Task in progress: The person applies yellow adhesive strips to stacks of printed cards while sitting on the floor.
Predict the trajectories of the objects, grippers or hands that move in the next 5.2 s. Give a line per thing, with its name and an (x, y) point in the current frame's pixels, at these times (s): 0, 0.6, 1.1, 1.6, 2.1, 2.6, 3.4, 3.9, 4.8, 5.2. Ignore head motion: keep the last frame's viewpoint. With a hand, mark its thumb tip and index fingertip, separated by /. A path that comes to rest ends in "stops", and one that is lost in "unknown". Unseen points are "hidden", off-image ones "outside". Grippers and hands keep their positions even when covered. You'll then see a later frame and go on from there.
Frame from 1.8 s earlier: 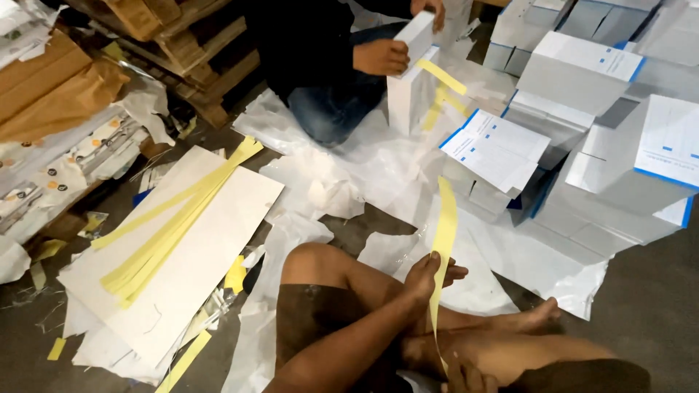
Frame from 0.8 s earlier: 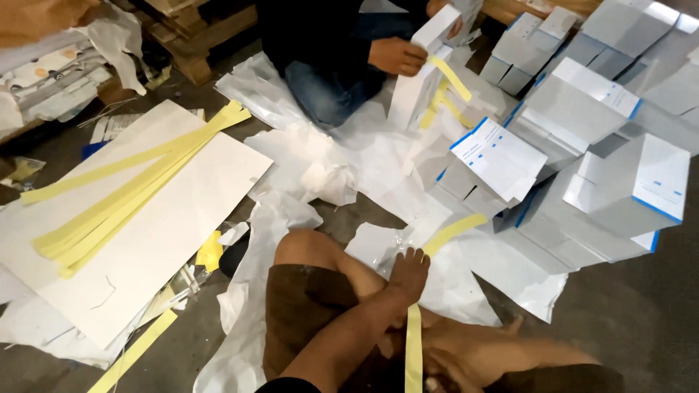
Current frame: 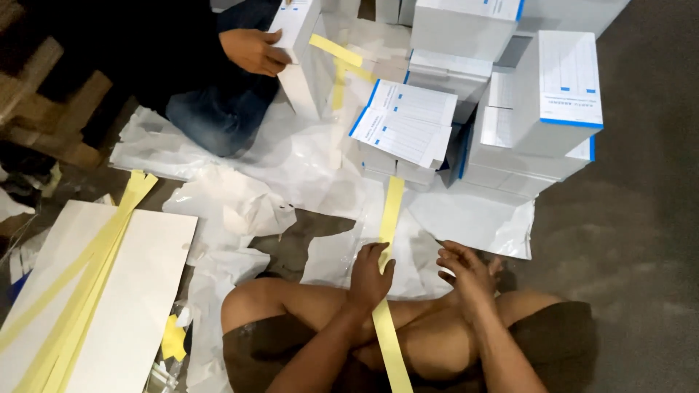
yellow paper strip: (382, 303) (369, 284) (369, 284) (369, 284) (378, 292) (380, 297) stops
stack of white and blue printed cards: (399, 136) (399, 136) (401, 129) (398, 130) (398, 130) (398, 130) (398, 130) (400, 129) (389, 170) (385, 230)
left hand: (389, 262)/(384, 244) (385, 148)/(364, 108) (390, 145)/(364, 115) (368, 185)/(350, 167) (381, 280)/(387, 249) (381, 276)/(383, 246) (337, 137)/(347, 143) (365, 119)/(363, 135) (345, 171)/(349, 178) (354, 232)/(355, 240)
right hand: (444, 256)/(443, 246) (436, 259)/(438, 245) (429, 257)/(430, 243) (432, 258)/(432, 245) (435, 260)/(434, 248) (427, 259)/(425, 249) (442, 146)/(442, 151) (441, 137)/(439, 143) (434, 183)/(434, 182) (419, 238)/(420, 240)

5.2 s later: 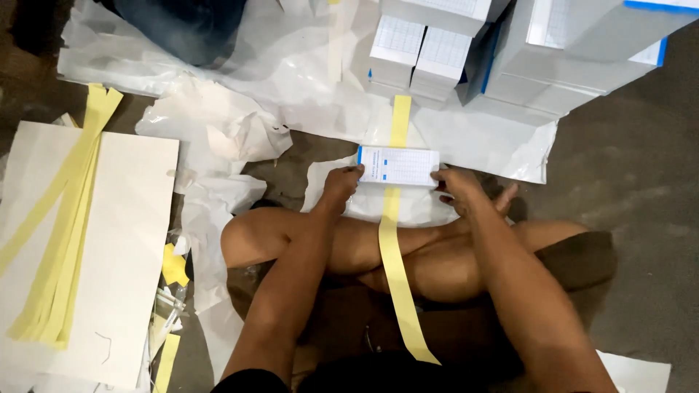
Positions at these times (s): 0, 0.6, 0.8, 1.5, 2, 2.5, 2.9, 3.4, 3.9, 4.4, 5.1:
stack of white and blue printed cards: (399, 167) (396, 180) (397, 181) (396, 184) (405, 187) stops
left hand: (362, 169)/(363, 178) (354, 163)/(356, 185) (355, 164)/(356, 188) (355, 169)/(356, 188) (388, 134)/(384, 126) (394, 125)/(392, 123) (399, 134)/(390, 123) (400, 174)/(404, 165) (395, 214)/(405, 195) (400, 202)/(406, 193) (396, 206)/(406, 189)
right hand: (433, 176)/(434, 178) (439, 181)/(437, 185) (443, 180)/(438, 186) (445, 187)/(438, 190) (388, 235)/(402, 231) (391, 253)/(388, 248) (396, 247)/(391, 244) (391, 235)/(389, 239) (395, 236)/(393, 241) (395, 243)/(392, 244) (401, 246)/(396, 244)

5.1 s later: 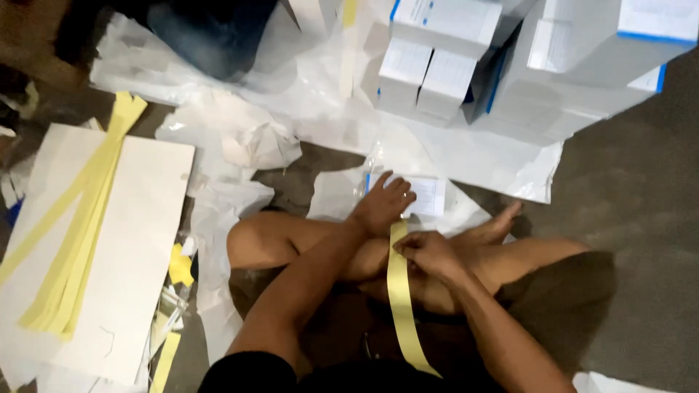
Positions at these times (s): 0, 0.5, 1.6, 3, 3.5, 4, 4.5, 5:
left hand: (399, 213)/(410, 196) (381, 227)/(387, 164) (369, 211)/(387, 172) (375, 208)/(384, 154) (370, 201)/(375, 154) stops
right hand: (401, 252)/(397, 250) (435, 225)/(440, 167) (433, 226)/(429, 176) (416, 244)/(407, 232) (418, 238)/(410, 226) stops

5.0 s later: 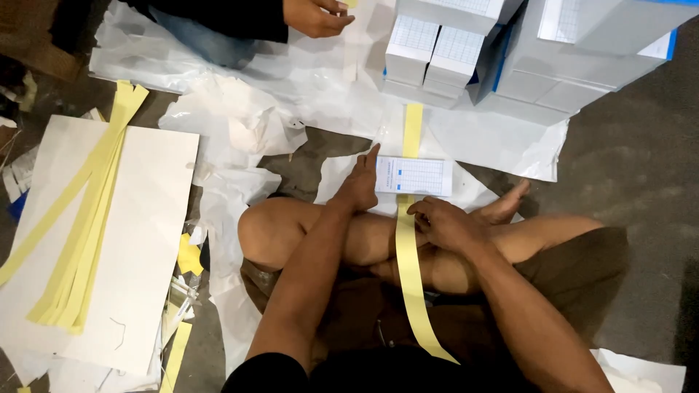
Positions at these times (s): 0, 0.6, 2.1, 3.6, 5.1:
yellow paper strip: (405, 229) (404, 229) (412, 229) (403, 234) (442, 182)
left hand: (368, 195)/(374, 144) (374, 200)/(383, 143) (377, 199)/(384, 140) (412, 177)/(413, 171) (419, 179)/(413, 178)
right hand: (419, 225)/(411, 212) (416, 228)/(408, 217) (430, 233)/(415, 221) (420, 228)/(413, 221) (424, 176)/(428, 175)

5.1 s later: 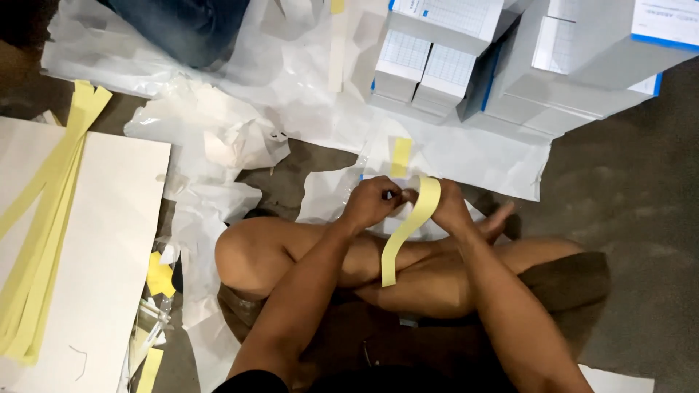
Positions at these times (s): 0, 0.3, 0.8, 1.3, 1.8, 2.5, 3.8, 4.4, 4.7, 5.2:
yellow paper strip: (426, 196) (416, 192) (404, 158) (394, 164) (399, 162) (398, 164) (399, 163) (398, 162) (396, 163) (394, 191)
long curled yellow paper piece: hidden hidden (422, 213) (375, 346) (389, 290) stops
left hand: (404, 198)/(398, 196) (405, 194)/(399, 195) (408, 200)/(403, 196) (383, 212)/(384, 205) (388, 201)/(385, 200) (387, 201)/(387, 203) (391, 203)/(390, 200) (388, 204)/(391, 206) (388, 194)/(388, 197) (387, 186)/(387, 186)
right hand: (409, 194)/(413, 192) (409, 189)/(410, 191) (440, 186)/(436, 197) (414, 295)/(397, 293) (394, 203)/(396, 203) (392, 203)/(392, 201) (396, 205)/(396, 203) (400, 208)/(392, 198) (401, 212)/(396, 204) (403, 211)/(407, 192)

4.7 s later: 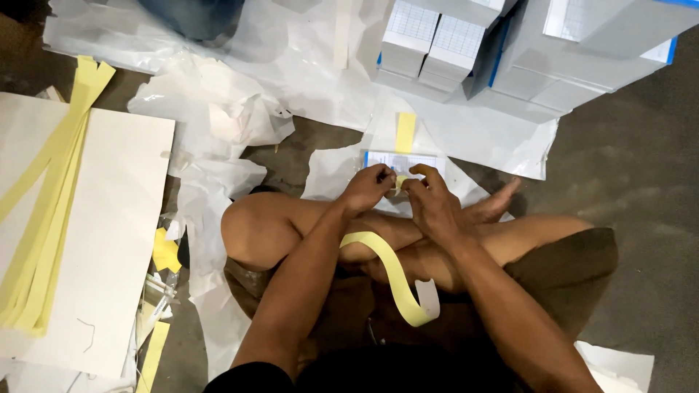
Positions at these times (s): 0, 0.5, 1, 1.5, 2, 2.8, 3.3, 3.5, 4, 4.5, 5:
yellow paper strip: (404, 144) (403, 173) (404, 140) (405, 139) (405, 139) (401, 149) (397, 198) stops
small yellow paper scrap: hidden hidden hidden hidden (455, 163) (468, 166) (475, 167) stops
left hand: (394, 178)/(394, 181) (394, 170)/(393, 169) (394, 186)/(401, 179) (404, 198)/(400, 189) (401, 203)/(402, 187) (373, 204)/(366, 139) (370, 203)/(365, 145) (370, 198)/(363, 142) (368, 192)/(364, 147) (370, 197)/(366, 145) (386, 193)/(391, 181)
right hand: (409, 194)/(403, 186) (410, 194)/(415, 175) (403, 197)/(409, 190) (407, 192)/(409, 196) (450, 164)/(448, 164) (410, 134)/(409, 110) (450, 182)/(453, 173) (441, 180)/(445, 176) (433, 209)/(430, 150) (439, 198)/(432, 156) (435, 198)/(431, 149)

